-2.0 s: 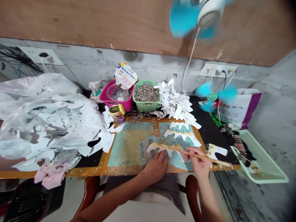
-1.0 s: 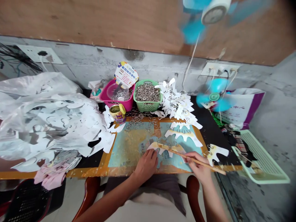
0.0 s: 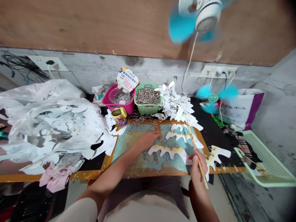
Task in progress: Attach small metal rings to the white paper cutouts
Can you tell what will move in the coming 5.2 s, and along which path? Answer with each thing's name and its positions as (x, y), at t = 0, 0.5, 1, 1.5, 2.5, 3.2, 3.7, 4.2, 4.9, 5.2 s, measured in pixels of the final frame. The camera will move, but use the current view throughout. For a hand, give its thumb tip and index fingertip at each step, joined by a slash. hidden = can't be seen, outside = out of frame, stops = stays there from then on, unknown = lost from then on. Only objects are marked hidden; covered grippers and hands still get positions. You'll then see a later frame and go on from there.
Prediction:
long wooden glue brush: (197, 154) (196, 156) (196, 156) (196, 156) (196, 157) (198, 158) (151, 115) (122, 104) (161, 131) (161, 142)
white notched paper cutout: hidden hidden hidden hidden hidden hidden hidden hidden (122, 159) (130, 166)
left hand: (155, 137)/(161, 137) (165, 143)/(167, 143) (164, 143)/(167, 142) (149, 130)/(150, 131) (158, 143)/(166, 143) (158, 139)/(164, 137) (123, 145)/(126, 143) (104, 152)/(109, 149) (132, 176)/(137, 177) (124, 170)/(127, 166)
right hand: (195, 157)/(194, 150) (194, 158)/(192, 151) (194, 158)/(192, 152) (194, 158)/(192, 152) (194, 159)/(191, 152) (195, 158)/(194, 151) (146, 114)/(145, 116) (116, 103)/(120, 110) (165, 125)/(164, 129) (164, 138)/(162, 138)

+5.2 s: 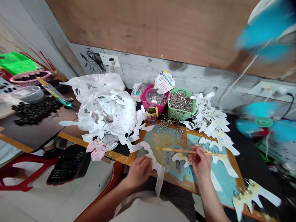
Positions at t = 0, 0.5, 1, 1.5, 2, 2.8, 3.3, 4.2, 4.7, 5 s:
long wooden glue brush: (191, 152) (200, 157) (186, 153) (171, 164) (169, 176) (174, 185) (214, 171) (182, 138) (182, 139) (182, 143)
white notched paper cutout: (155, 163) (153, 155) (158, 151) (158, 149) stops
left hand: (150, 165)/(153, 162) (157, 145)/(161, 140) (156, 147)/(157, 144) (156, 171)/(158, 162) (155, 169)/(159, 162) (155, 168)/(158, 164) (155, 168)/(158, 164) (153, 166)/(157, 155) stops
right hand: (197, 149)/(193, 148) (200, 154)/(197, 153) (185, 151)/(181, 148) (170, 159)/(165, 154) (168, 176)/(162, 171) (173, 184)/(166, 178) (221, 166)/(194, 158) (184, 134)/(183, 138) (182, 135)/(181, 140) (181, 137)/(180, 143)

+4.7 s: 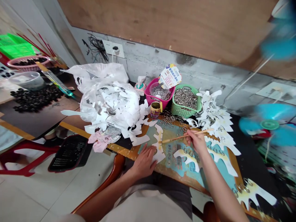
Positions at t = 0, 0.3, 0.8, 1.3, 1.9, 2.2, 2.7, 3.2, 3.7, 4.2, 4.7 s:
long wooden glue brush: (186, 136) (185, 140) (187, 144) (188, 103) (186, 99) (193, 125) (189, 135) (192, 143) (193, 152) (190, 145) (191, 146)
right hand: (187, 132)/(185, 137) (185, 134)/(184, 139) (189, 136)/(188, 142) (183, 100)/(184, 105) (185, 94)/(188, 100) (191, 119)/(193, 123) (188, 134)/(186, 136) (187, 144)/(184, 142) (188, 150)/(185, 150) (189, 146)/(186, 146) (190, 147)/(186, 147)

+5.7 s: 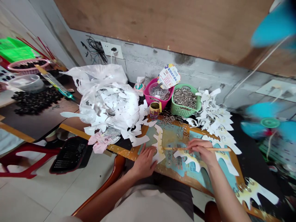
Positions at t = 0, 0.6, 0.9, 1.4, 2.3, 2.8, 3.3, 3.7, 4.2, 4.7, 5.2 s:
long wooden glue brush: (196, 149) (196, 147) (195, 150) (197, 156) (196, 152) (196, 151) (202, 155) (194, 148) (192, 133) (167, 100) (185, 99)
right hand: (191, 148)/(188, 149) (190, 145)/(187, 147) (190, 148)/(186, 149) (193, 153)/(188, 155) (192, 149)/(189, 151) (194, 151)/(190, 152) (199, 154)/(194, 155) (192, 146)/(189, 146) (190, 129)/(188, 128) (160, 99)/(164, 102) (182, 95)/(182, 101)

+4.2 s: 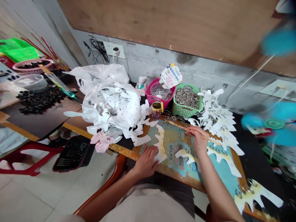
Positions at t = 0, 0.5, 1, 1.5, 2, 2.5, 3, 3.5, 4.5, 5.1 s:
long wooden glue brush: (194, 133) (169, 99) (187, 99) (190, 132) (192, 136) (192, 137) (192, 141) (191, 139) (182, 97) (193, 132)
left hand: (156, 161)/(159, 153) (156, 162)/(160, 153) (156, 162)/(159, 153) (158, 160)/(159, 151) (157, 137)/(161, 131) stops
right hand: (191, 129)/(189, 128) (162, 99)/(166, 102) (185, 95)/(184, 101) (187, 130)/(186, 131) (189, 134)/(187, 136) (190, 134)/(187, 136) (190, 137)/(188, 138) (190, 137)/(188, 138) (178, 94)/(180, 100) (191, 130)/(190, 129)

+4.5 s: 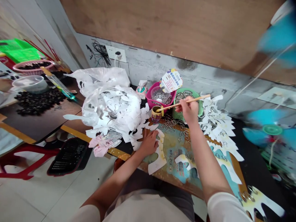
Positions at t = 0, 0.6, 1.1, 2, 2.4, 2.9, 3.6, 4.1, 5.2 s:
long wooden glue brush: (183, 103) (193, 137) (193, 141) (189, 141) (189, 143) (188, 143) (192, 145) (196, 146) (197, 156)
right hand: (179, 100)/(180, 105) (191, 136)/(190, 134) (187, 140)/(186, 140) (188, 140)/(186, 140) (187, 142)/(185, 142) (190, 142)/(188, 142) (192, 143)/(189, 143) (196, 145)/(193, 144) (199, 156)/(196, 156)

